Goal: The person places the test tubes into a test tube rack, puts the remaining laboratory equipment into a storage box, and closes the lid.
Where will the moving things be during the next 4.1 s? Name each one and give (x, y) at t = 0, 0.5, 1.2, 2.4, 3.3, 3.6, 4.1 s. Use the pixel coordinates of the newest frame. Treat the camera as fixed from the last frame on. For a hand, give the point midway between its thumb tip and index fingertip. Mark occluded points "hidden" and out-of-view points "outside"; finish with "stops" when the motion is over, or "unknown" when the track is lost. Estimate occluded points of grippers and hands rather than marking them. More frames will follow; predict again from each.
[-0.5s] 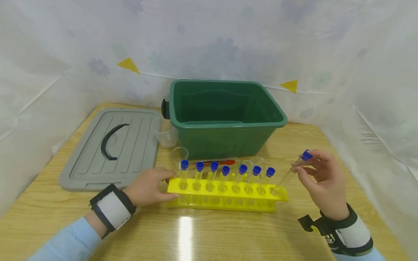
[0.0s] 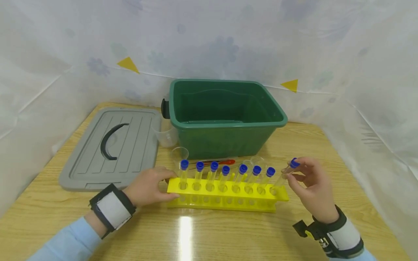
clear test tube with blue cap: (281, 180) (278, 183) (276, 187) (316, 170) stops
yellow test tube rack: (225, 194) (225, 194) (225, 194) (230, 196) (255, 198) (265, 194) (270, 194)
left hand: (180, 190) (180, 190) (181, 189) (185, 194) (215, 205) (230, 209) (235, 209)
right hand: (292, 168) (287, 177) (285, 180) (296, 192) (304, 188) (311, 182) (247, 223)

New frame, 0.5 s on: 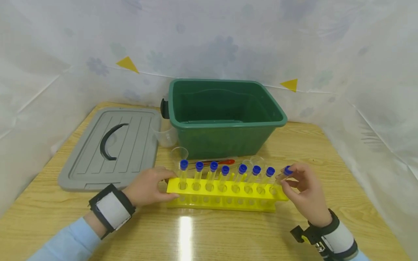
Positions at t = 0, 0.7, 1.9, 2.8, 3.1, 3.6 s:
clear test tube with blue cap: (278, 183) (276, 187) (315, 170) stops
yellow test tube rack: (225, 193) (225, 193) (230, 196) (254, 198) (265, 194) (270, 194)
left hand: (180, 190) (180, 189) (185, 194) (215, 205) (230, 209) (235, 209)
right hand: (286, 177) (285, 180) (296, 192) (303, 188) (311, 182) (247, 223)

